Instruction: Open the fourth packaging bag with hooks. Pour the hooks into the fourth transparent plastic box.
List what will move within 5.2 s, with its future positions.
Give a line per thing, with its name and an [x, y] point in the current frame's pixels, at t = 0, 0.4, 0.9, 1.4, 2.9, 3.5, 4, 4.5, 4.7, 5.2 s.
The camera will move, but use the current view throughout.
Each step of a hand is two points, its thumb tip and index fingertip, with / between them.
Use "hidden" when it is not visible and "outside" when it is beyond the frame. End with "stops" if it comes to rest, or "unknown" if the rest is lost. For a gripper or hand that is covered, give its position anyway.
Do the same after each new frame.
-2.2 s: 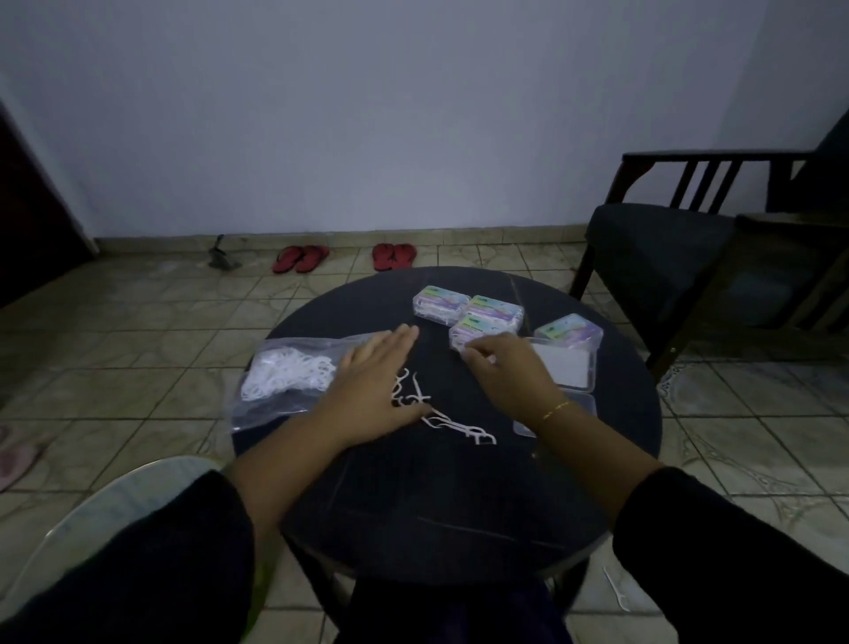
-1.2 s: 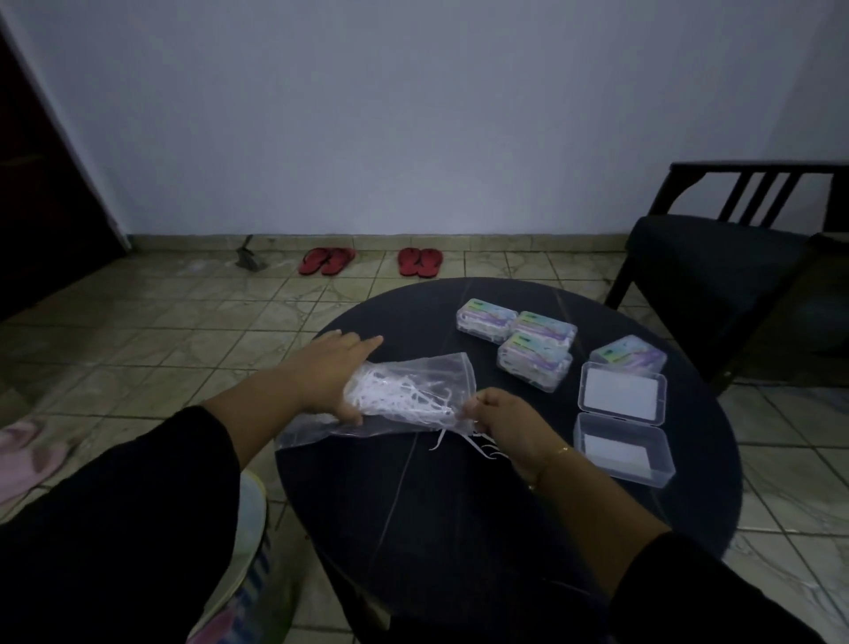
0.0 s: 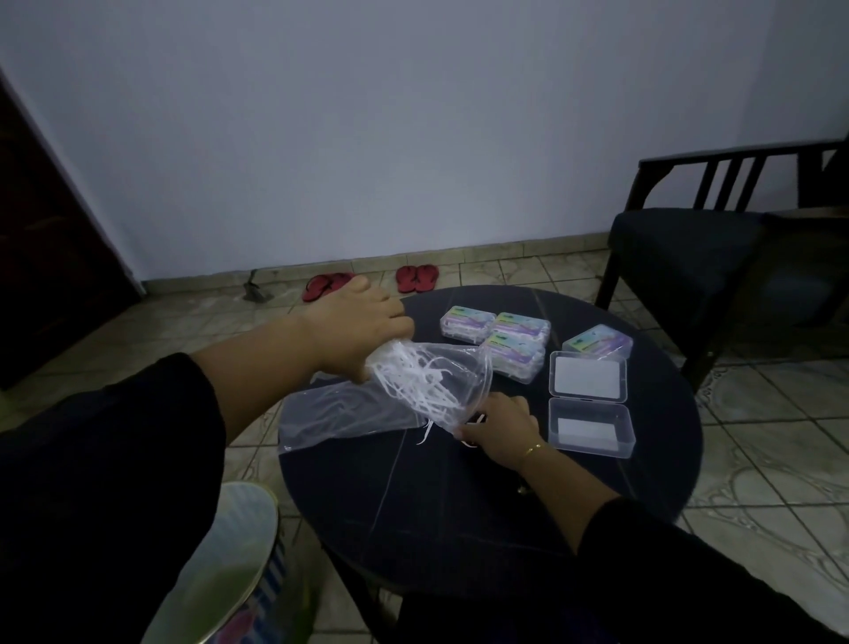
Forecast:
clear plastic bag of white floss picks: [401, 388] [403, 388] [408, 388] [400, 389] [382, 387] [395, 391] [364, 402] stops
bunch of white floss picks: [424, 389] [433, 391] [442, 394] [440, 401] [483, 437] [491, 434] [501, 426] [493, 425] [493, 425] [514, 425]
left hand: [383, 375]/[417, 331] [389, 373]/[421, 333] [403, 369]/[425, 338] [389, 370]/[420, 328] [371, 385]/[392, 343] [398, 414]/[396, 328] [507, 474]/[479, 400] [484, 443]/[481, 410] [480, 441]/[477, 414] [481, 430]/[476, 420]
right hand: [454, 428]/[460, 420] [468, 425]/[470, 411] [448, 404]/[452, 397] [467, 407]/[473, 392] [475, 405]/[481, 399] [515, 393]/[497, 381] [499, 457]/[523, 428] [506, 442]/[521, 428] [511, 437]/[525, 428] [542, 403]/[549, 398]

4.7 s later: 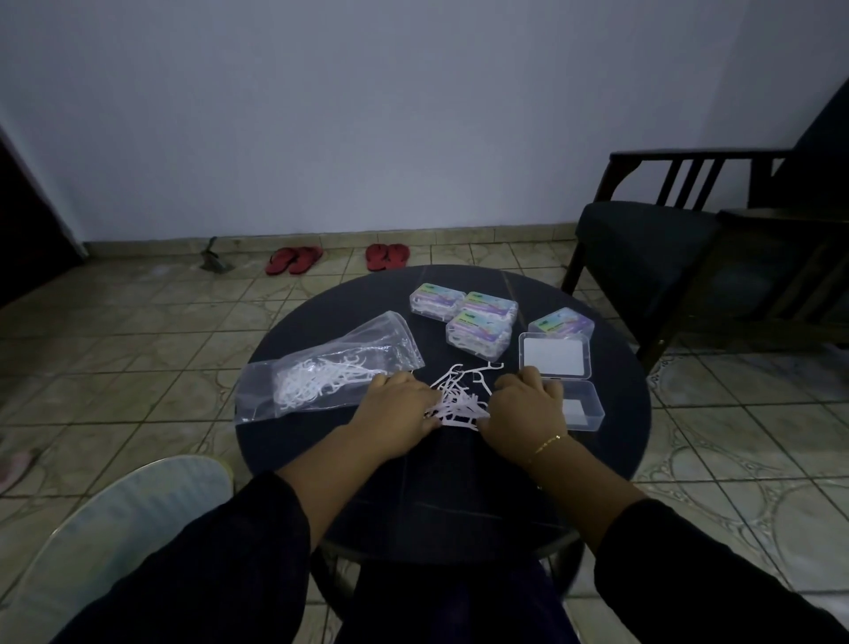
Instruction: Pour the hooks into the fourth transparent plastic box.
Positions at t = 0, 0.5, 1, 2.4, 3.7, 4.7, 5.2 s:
bunch of white floss picks: [458, 400] [479, 400] [494, 393] [546, 394] [573, 402] stops
left hand: [445, 414]/[443, 389] [446, 405]/[442, 394] [443, 395]/[443, 396] [510, 362]/[517, 348] [525, 390]/[529, 369] [453, 402]/[441, 374] [434, 400]/[433, 401]
right hand: [476, 411]/[489, 403] [506, 379]/[514, 375] [561, 354]/[563, 366] [582, 375]/[568, 370] [575, 391]/[572, 384] [478, 423]/[501, 396] [484, 410]/[492, 400]

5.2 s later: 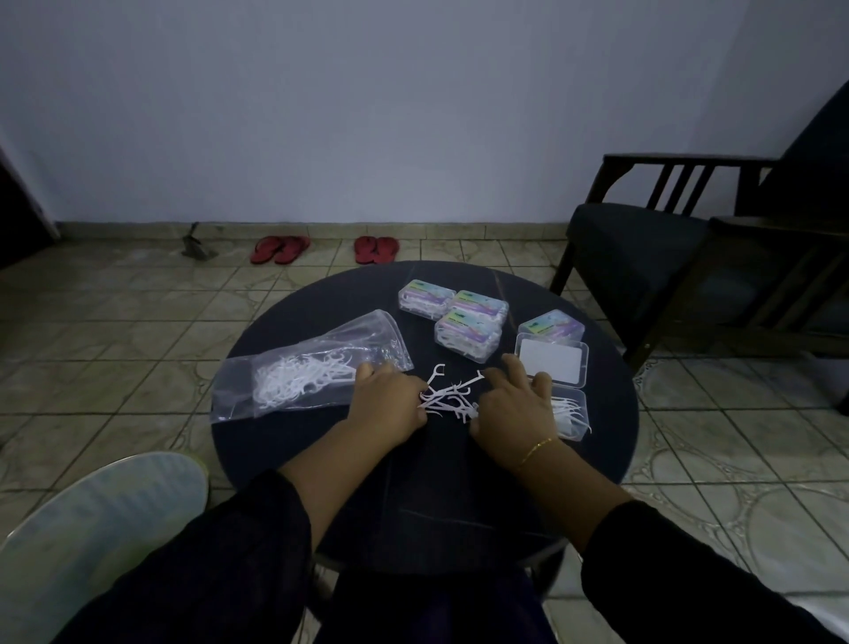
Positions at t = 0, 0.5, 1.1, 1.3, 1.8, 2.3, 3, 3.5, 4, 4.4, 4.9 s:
bunch of white floss picks: [566, 414] [566, 414] [566, 414] [566, 414] [590, 407] [580, 406] [579, 402] [576, 410] [574, 411] [554, 406] [561, 416]
left hand: [420, 401]/[419, 402] [423, 401]/[421, 400] [451, 369]/[459, 356] [494, 368]/[504, 352] [544, 406]/[534, 362] [530, 392]/[530, 393] [538, 398]/[529, 381] [515, 403]/[514, 406] [508, 399]/[510, 393] [519, 398]/[523, 399] [434, 387]/[437, 383]
right hand: [471, 414]/[480, 403] [511, 376]/[517, 380] [543, 384]/[543, 368] [566, 378]/[567, 364] [573, 397]/[574, 375] [563, 389]/[563, 380] [549, 391]/[551, 377] [552, 410]/[563, 402] [557, 408]/[566, 402] [525, 391]/[544, 391] [510, 372]/[520, 369]

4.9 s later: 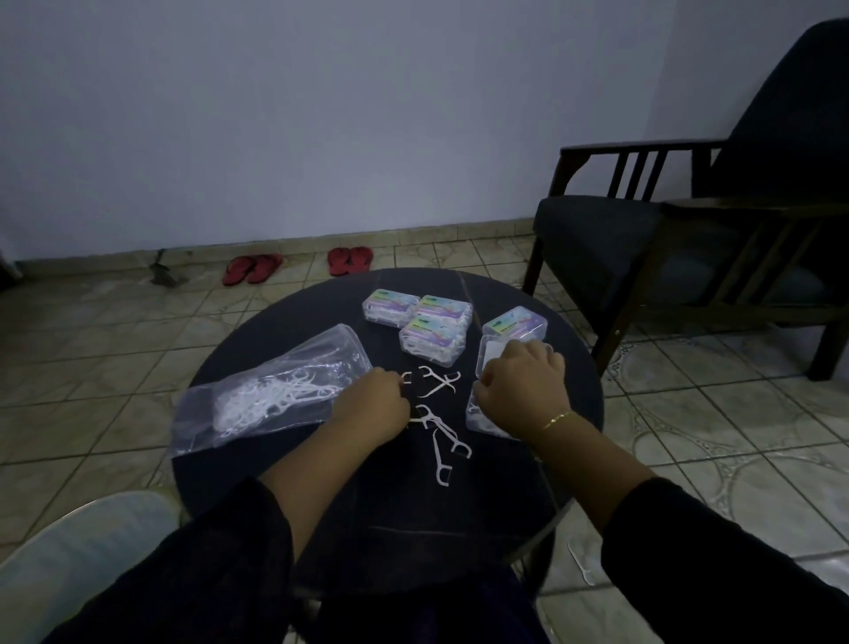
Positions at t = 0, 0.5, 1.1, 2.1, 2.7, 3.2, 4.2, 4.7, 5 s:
left hand: [398, 397]/[402, 392] [399, 423]/[390, 409] [396, 408]/[394, 412] [411, 403]/[409, 408] [487, 390]/[483, 397] [440, 393]/[444, 391] [399, 409]/[388, 410] [406, 403]/[398, 405] [422, 424]/[420, 408]
right hand: [470, 375]/[483, 370] [426, 391]/[440, 373] [427, 405]/[443, 389] [505, 375]/[509, 362] [548, 413]/[546, 418] [516, 402]/[534, 420] [439, 425]/[442, 416] [458, 412]/[469, 396] [489, 390]/[494, 375]

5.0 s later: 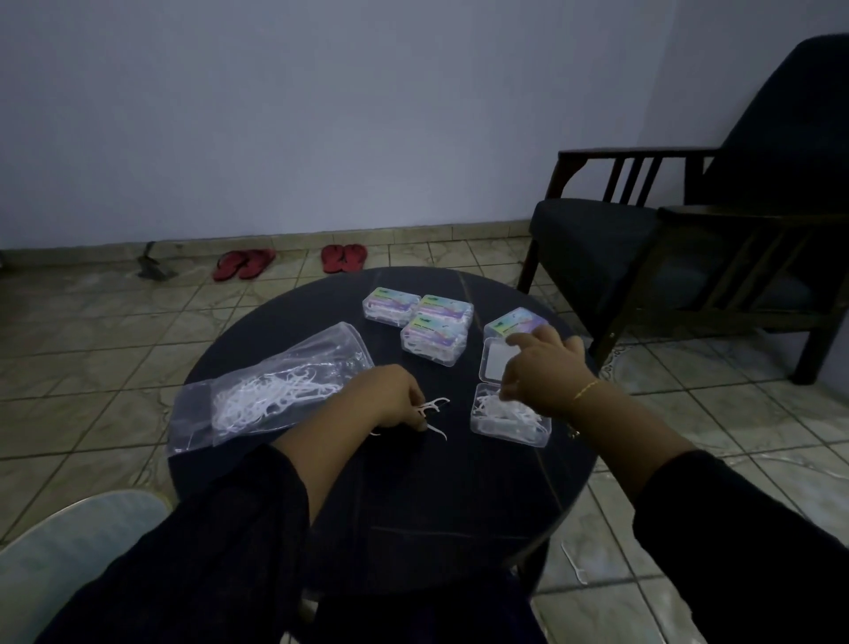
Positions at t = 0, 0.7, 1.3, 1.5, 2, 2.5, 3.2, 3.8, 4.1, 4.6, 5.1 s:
left hand: [425, 424]/[423, 408] [423, 426]/[420, 422] [426, 428]/[421, 423] [429, 417]/[430, 415] [509, 395]/[512, 386] [491, 397]/[495, 385] [499, 402]/[507, 382] [361, 417]/[382, 403] [368, 425]/[380, 418] [411, 434]/[391, 382] [396, 435]/[381, 401]
right hand: [494, 391]/[497, 376] [507, 402]/[501, 374] [511, 398]/[507, 391] [496, 398]/[493, 391] [539, 374]/[534, 368] [522, 395]/[521, 388] [523, 408]/[514, 388] [447, 449]/[467, 436] [454, 446]/[456, 443] [491, 414]/[503, 402] [484, 402]/[486, 383]

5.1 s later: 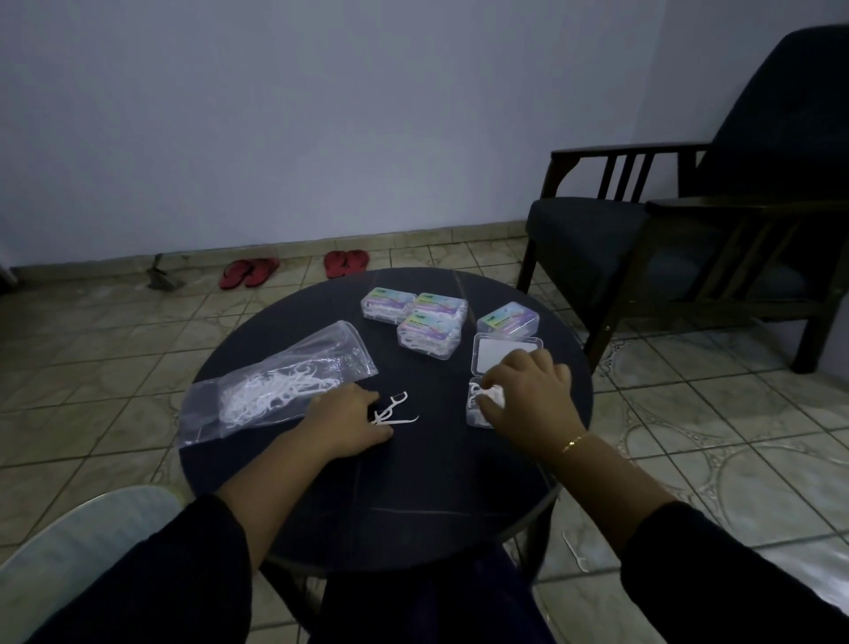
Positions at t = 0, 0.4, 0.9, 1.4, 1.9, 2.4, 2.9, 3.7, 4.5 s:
left hand: [393, 424]/[379, 393] [383, 422]/[380, 423] [400, 420]/[400, 409] [407, 420]/[404, 412] [494, 392]/[499, 381] [488, 403]/[479, 368] [504, 406]/[496, 372] [443, 400]/[443, 344] [289, 422]/[271, 333]
right hand: [473, 388]/[476, 371] [457, 394]/[457, 379] [494, 390]/[494, 377] [514, 379]/[515, 374] [538, 379]/[538, 375] [511, 403]/[514, 381] [515, 401]/[527, 374] [490, 377]/[501, 351] [330, 324]/[336, 347]

